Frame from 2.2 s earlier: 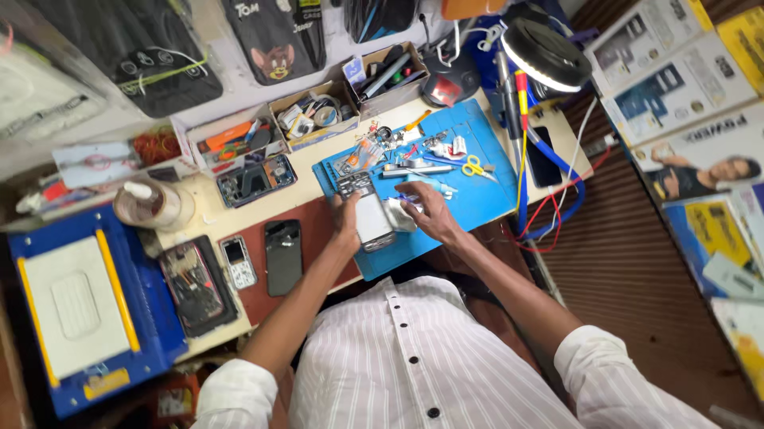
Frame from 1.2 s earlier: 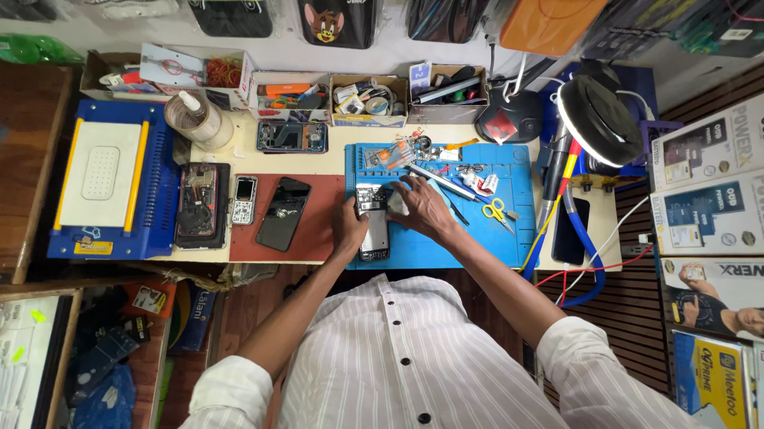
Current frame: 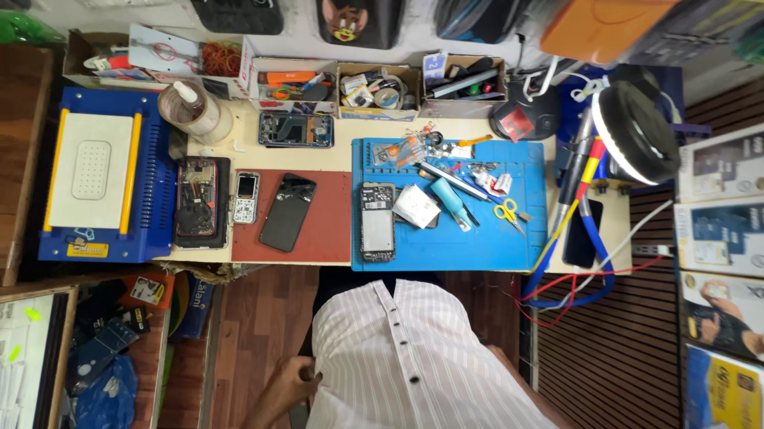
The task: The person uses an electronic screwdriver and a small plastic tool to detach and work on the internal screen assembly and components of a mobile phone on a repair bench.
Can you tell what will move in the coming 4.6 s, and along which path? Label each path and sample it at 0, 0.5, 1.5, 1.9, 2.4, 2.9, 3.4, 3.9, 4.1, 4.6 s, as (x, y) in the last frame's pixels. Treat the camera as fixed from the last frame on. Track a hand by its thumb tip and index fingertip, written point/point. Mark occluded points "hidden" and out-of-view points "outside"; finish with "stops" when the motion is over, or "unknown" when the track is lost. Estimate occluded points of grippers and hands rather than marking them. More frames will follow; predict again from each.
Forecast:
clear plastic bit case with orange label: (401, 151) (401, 151) (393, 151) (398, 133) (415, 102) (419, 89) (417, 90) (418, 96) (414, 101) (406, 106)
left hand: (320, 375)/(310, 379) (303, 368)/(292, 368) (395, 174)/(394, 174) (391, 137)/(382, 148) (415, 121)/(406, 126) (419, 105)/(412, 106) (416, 109)/(407, 114) (413, 114)/(403, 120) (399, 100)/(388, 122) (379, 121)/(362, 122)
right hand: (532, 422)/(536, 413) (503, 389)/(515, 375) (397, 206)/(398, 202) (386, 178)/(386, 170) (407, 155)/(408, 151) (405, 138)/(405, 134) stops

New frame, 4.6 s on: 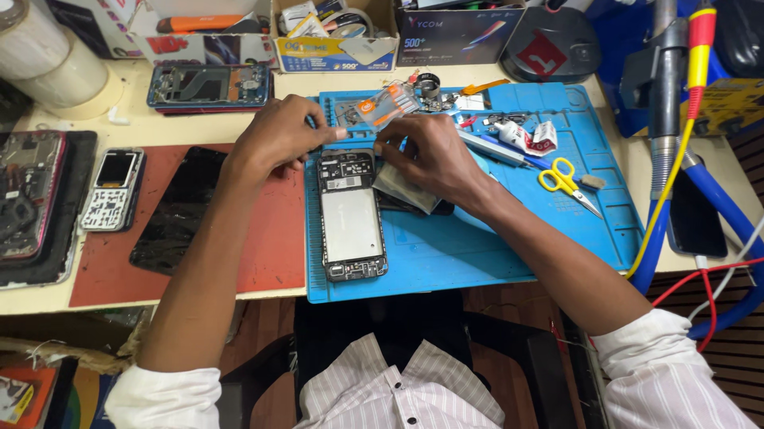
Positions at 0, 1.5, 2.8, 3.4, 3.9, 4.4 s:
opened phone chassis with silver plate: (351, 216) (289, 193) (290, 232) stops
phone screen assembly with orange flex cable: hidden (349, 210) (354, 123) (351, 124) (344, 117) (342, 119)
left hand: (340, 135)/(316, 143) (296, 124)/(300, 122) (305, 58)/(384, 88) (296, 65)/(372, 85) (282, 62)/(365, 79) (282, 62)/(367, 84)
right hand: (380, 153)/(381, 145) (360, 184)/(375, 152) (387, 183)/(380, 94) (396, 179)/(378, 99) stops

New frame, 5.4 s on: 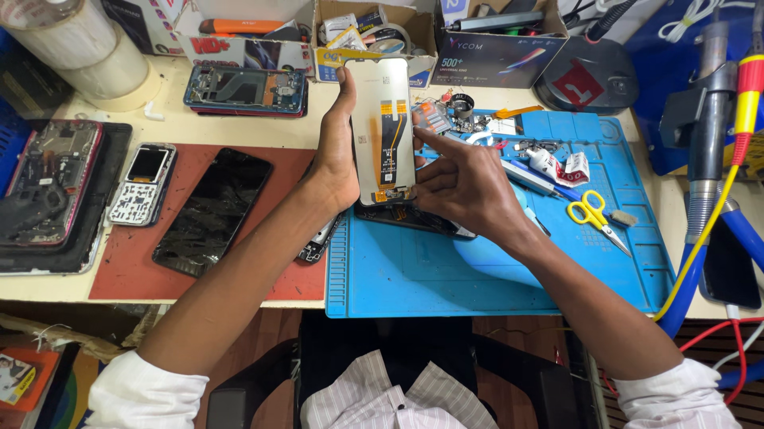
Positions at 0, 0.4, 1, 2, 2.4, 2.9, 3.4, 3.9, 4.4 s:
right hand: (421, 202)/(416, 126) (421, 197)/(416, 129) (422, 197)/(414, 131) (423, 193)/(414, 134) (422, 200)/(409, 138) (422, 195)/(408, 137) (423, 193)/(410, 138) (422, 190)/(407, 134) (421, 181)/(412, 127)

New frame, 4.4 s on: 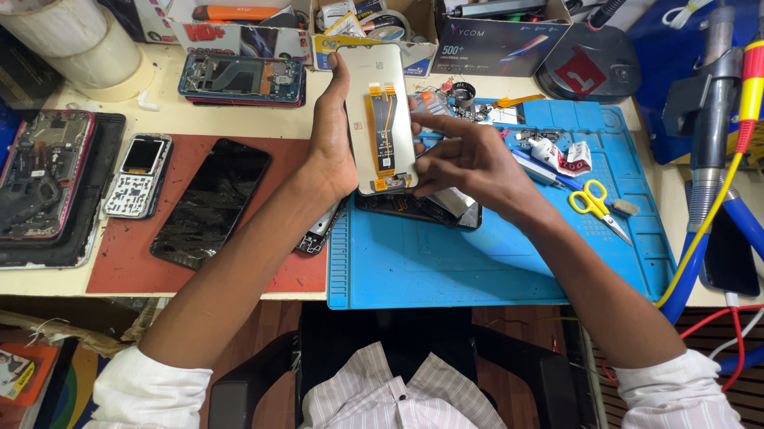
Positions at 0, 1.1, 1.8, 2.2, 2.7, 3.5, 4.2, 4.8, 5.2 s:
phone screen assembly with orange flex cable: (378, 119) (387, 122) (388, 134) (387, 136) (391, 154) (393, 169) (397, 172) stops
silver electric screwdriver: (531, 167) (531, 167) (495, 116) (495, 59) (524, 67) (536, 77) (546, 80) (539, 85) (535, 88)
left hand: (326, 57)/(400, 81) (388, 66)/(412, 86) (401, 114)/(420, 103) (402, 117)/(423, 92) (407, 120)/(423, 84) (420, 125)/(430, 97) stops
right hand: (422, 172)/(413, 116) (523, 115)/(509, 106) (515, 136)/(510, 117) (483, 92)/(484, 78) (503, 82)/(501, 69) (507, 85)/(515, 63) (504, 87)/(514, 73) (502, 89)/(510, 75) (501, 91)/(509, 76)

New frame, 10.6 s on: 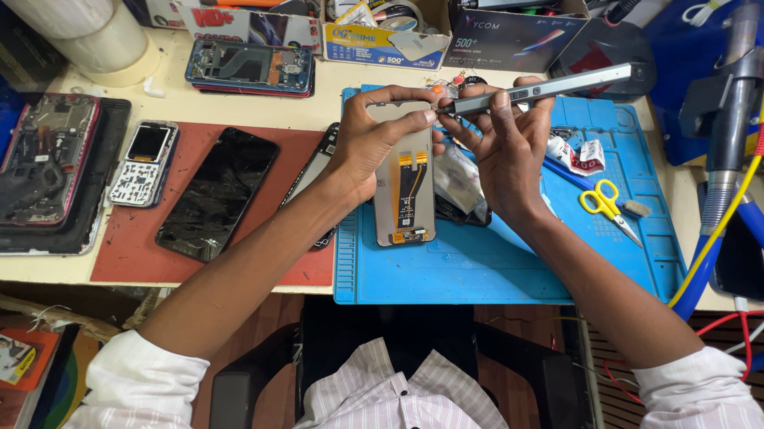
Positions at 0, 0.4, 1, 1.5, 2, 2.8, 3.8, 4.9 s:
left hand: (432, 117)/(434, 101) (431, 123)/(439, 97) (433, 129)/(441, 96) (435, 120)/(440, 97) (434, 114)/(439, 96) (421, 113)/(432, 95) (421, 105)/(429, 91) (415, 103)/(426, 87)

